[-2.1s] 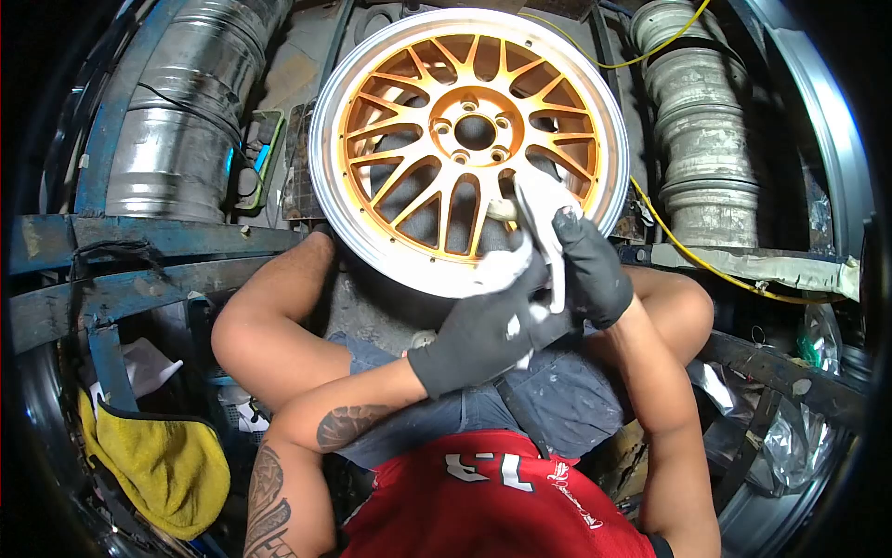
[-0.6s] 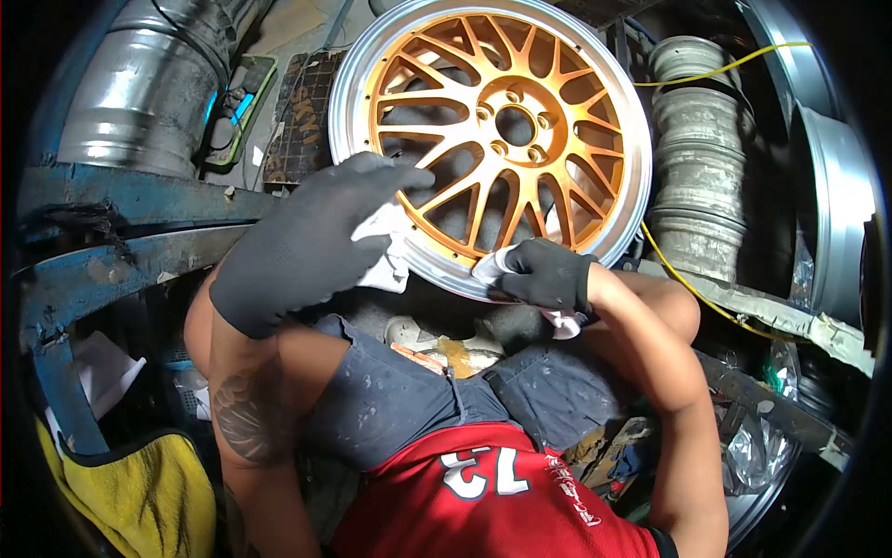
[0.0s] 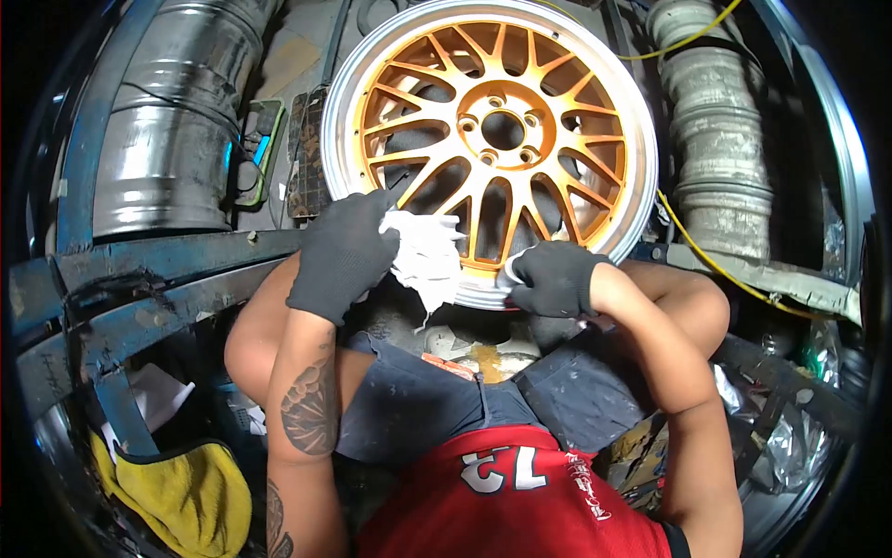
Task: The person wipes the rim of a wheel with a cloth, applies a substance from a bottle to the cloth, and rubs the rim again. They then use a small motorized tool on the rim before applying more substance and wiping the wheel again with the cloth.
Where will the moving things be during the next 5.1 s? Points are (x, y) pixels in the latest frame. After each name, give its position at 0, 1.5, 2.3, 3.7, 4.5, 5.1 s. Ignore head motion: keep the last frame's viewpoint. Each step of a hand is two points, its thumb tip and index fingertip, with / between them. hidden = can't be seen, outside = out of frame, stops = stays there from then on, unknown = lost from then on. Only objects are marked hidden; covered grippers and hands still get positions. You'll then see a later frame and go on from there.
gold spoked wheel with silver rim: (492, 146) (509, 145) (518, 146) (463, 158) stops
larger white wiping cloth: (424, 254) (444, 250) (489, 280) (371, 239) (358, 250) (415, 283)
small stained white polishing cloth: (514, 271) (508, 272) (565, 260) (503, 275) (498, 272) (513, 278)
left hand: (387, 233)/(381, 208) (446, 256)/(447, 234) (500, 303)/(502, 285) (441, 251)/(439, 247) (444, 243)/(443, 234) (447, 237)/(436, 220)
right hand: (512, 299)/(524, 287) (517, 289)/(519, 285) (574, 276)/(575, 280) (507, 296)/(527, 289) (502, 296)/(512, 291) (512, 297)/(537, 290)

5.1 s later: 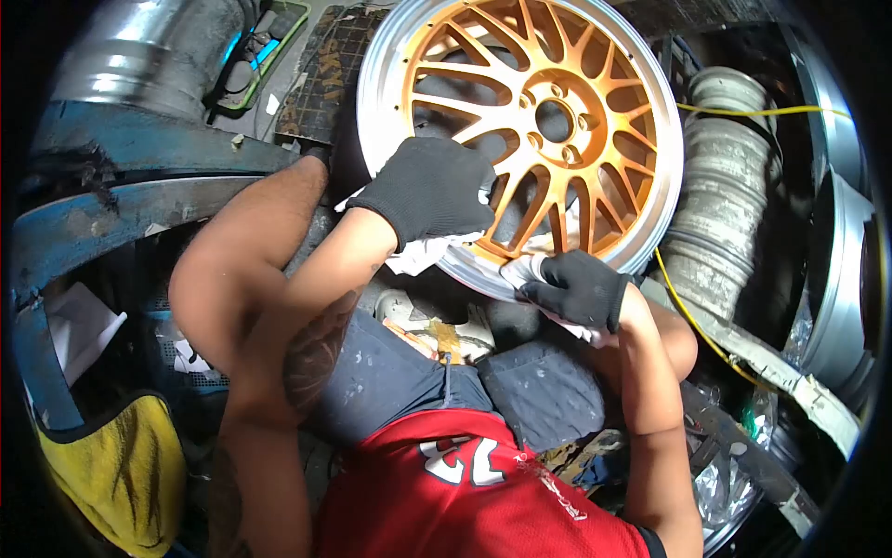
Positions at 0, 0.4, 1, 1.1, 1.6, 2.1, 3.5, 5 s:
larger white wiping cloth: (425, 248) (439, 246) (454, 241) (456, 241) (464, 239) (465, 238) (460, 161) (465, 158)
small stained white polishing cloth: (527, 272) (502, 262) (510, 264) (525, 272) (533, 274) (520, 266) (532, 270) (502, 254)
left hand: (480, 209)/(469, 186) (495, 214)/(485, 184) (507, 195)/(497, 171) (510, 197)/(500, 174) (522, 191)/(507, 170) (525, 187)/(509, 166) (483, 107)/(463, 102) (486, 107)/(465, 100)
right hand: (524, 292)/(544, 291) (510, 292)/(519, 287) (521, 287)/(538, 288) (530, 290)/(544, 289) (537, 292)/(550, 289) (514, 292)/(536, 291) (528, 275)/(532, 285) (502, 270)/(515, 277)

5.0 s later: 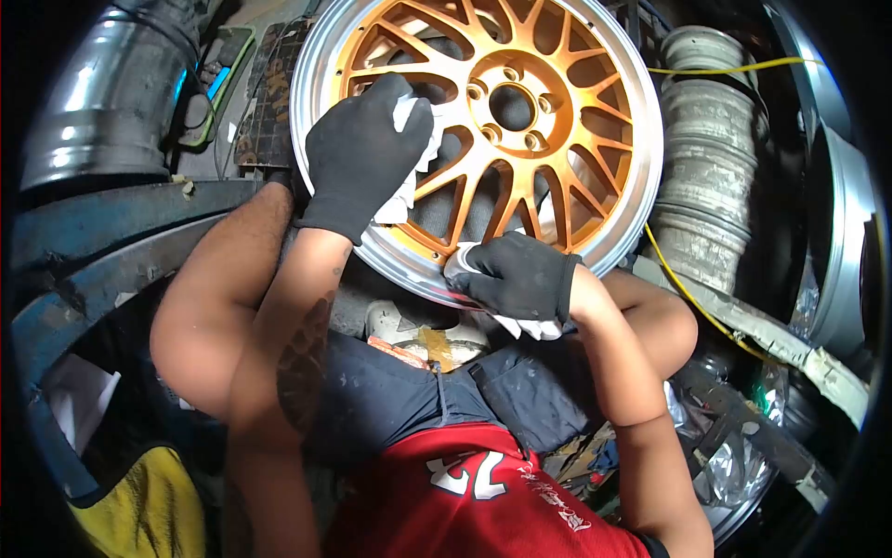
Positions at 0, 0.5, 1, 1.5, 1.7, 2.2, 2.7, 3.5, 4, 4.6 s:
gold spoked wheel with silver rim: (488, 131) (485, 129) (481, 129) (480, 127) (478, 133) (459, 131) (459, 128) (432, 138) (452, 131) (495, 131)
larger white wiping cloth: (413, 167) (410, 169) (409, 172) (408, 172) (408, 171) (414, 184) (411, 183) (282, 146) (352, 149) (393, 166)
small stained white polishing cloth: (467, 265) (494, 263) (501, 279) (502, 277) (473, 272) (465, 274) (488, 268) (486, 283) (478, 278) (478, 273)
left hand: (425, 108)/(404, 104) (424, 109)/(406, 100) (423, 111)/(404, 104) (424, 110)/(406, 101) (429, 110)/(410, 99) (419, 116)/(402, 106) (414, 117)/(398, 106) (206, 82)/(253, 49) (288, 80)/(319, 59) (424, 124)/(399, 87)
right hand: (467, 284)/(486, 286) (478, 286)/(496, 291) (501, 295)/(519, 300) (510, 296)/(531, 302) (483, 284)/(501, 285) (461, 287)/(484, 286) (475, 292)/(496, 287) (472, 292)/(494, 292) (478, 286)/(484, 290) (484, 292)/(492, 285)

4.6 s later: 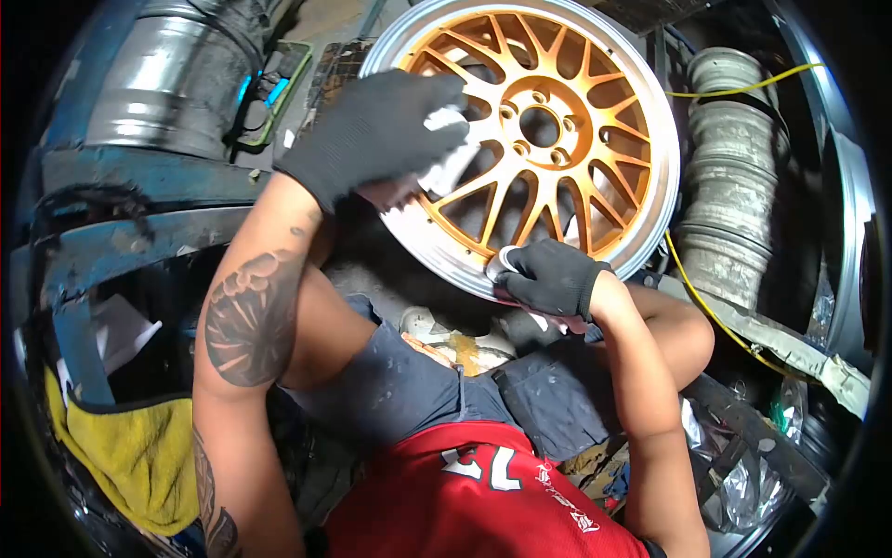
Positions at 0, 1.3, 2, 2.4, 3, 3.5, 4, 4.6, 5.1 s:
larger white wiping cloth: (435, 165) (398, 137) (407, 146) (415, 150) (423, 158) (430, 156) (397, 144) (406, 155) (411, 160)
small stained white polishing cloth: (505, 266) (525, 274) (492, 261) (516, 269) (531, 275) (519, 270) (499, 265) stops
left hand: (460, 132)/(441, 103) (398, 140)/(423, 105) (398, 146)/(421, 132) (395, 154)/(421, 141) (399, 168)/(433, 134) (411, 160)/(432, 147) (394, 141)/(410, 134) (404, 160)/(409, 157) (412, 161)/(411, 154)
right hand: (508, 282)/(516, 280) (533, 291)/(543, 308) (510, 282)/(524, 287) (528, 284)/(541, 291) (523, 288)/(534, 284) (520, 290)/(533, 291) (503, 286)/(515, 288) (504, 282)/(517, 283) (495, 281)/(506, 280)

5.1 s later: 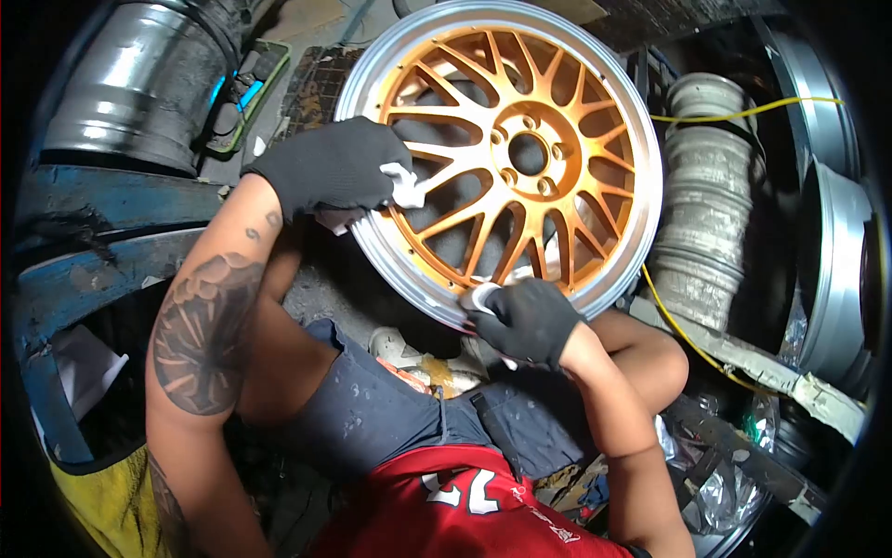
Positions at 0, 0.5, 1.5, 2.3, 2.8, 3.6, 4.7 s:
gold spoked wheel with silver rim: (506, 166) (507, 166) (512, 169) (507, 168) (513, 172) (527, 171) (525, 172)
larger white wiping cloth: (399, 188) (400, 189) (407, 192) (411, 194) (408, 191) (460, 257) (415, 160)
small stained white polishing cloth: (484, 299) (508, 311) (489, 299) (471, 299) (522, 304) (551, 251) (535, 304)
left hand: (401, 191)/(397, 181) (384, 184)/(398, 174) (399, 191)/(406, 178) (403, 185)/(407, 173) (396, 190)/(401, 180) (467, 266)/(490, 228) (424, 150)/(429, 118)
right hand: (482, 318)/(490, 315) (506, 326)/(529, 327) (485, 316)/(501, 322) (473, 320)/(492, 317) (525, 326)/(534, 320) (563, 256)/(539, 267) (533, 321)/(552, 335)

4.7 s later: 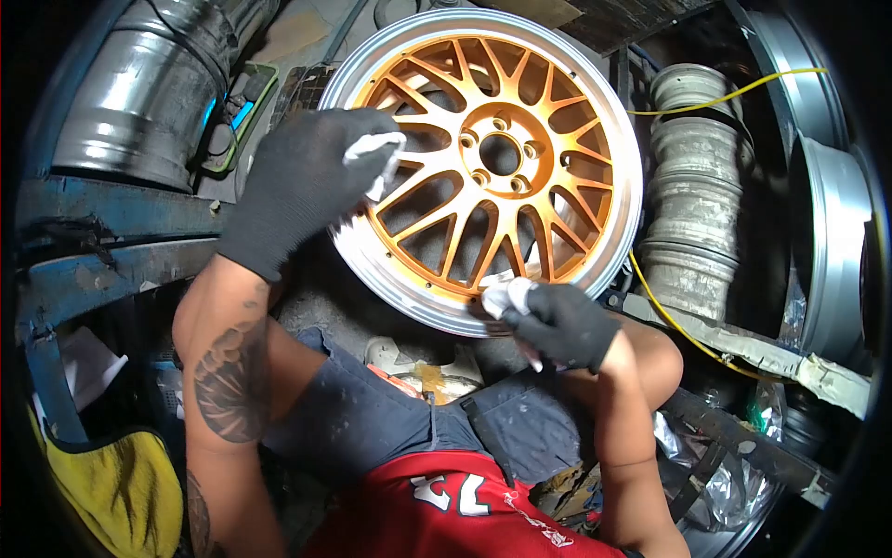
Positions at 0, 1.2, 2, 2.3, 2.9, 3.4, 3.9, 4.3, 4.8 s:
gold spoked wheel with silver rim: (484, 167) (471, 163) (494, 169) (489, 170) (465, 171) (456, 173) (469, 174) (464, 174) (480, 167)
larger white wiping cloth: (376, 165) (409, 251) (467, 291) (457, 297) (369, 193) (369, 208) (400, 250) (402, 305) (394, 303)
small stained white polishing cloth: (509, 299) (477, 311) (539, 273) (551, 274) (463, 301) (460, 300) (480, 309) (492, 307) (494, 306)
left hand: (383, 154)/(388, 125) (398, 256)/(411, 229) (459, 325)/(462, 312) (438, 310)/(447, 299) (377, 246)/(378, 237) (384, 274)/(394, 262) (397, 284)/(403, 275) (416, 268)/(410, 265) (432, 270)/(425, 266)
right hand: (506, 315)/(530, 329) (483, 329)/(477, 316) (553, 289)/(533, 266) (552, 286)/(537, 268) (467, 312)/(475, 316) (460, 313)/(476, 317) (501, 322)/(499, 314) (514, 314)/(499, 292) (514, 318)/(506, 290)

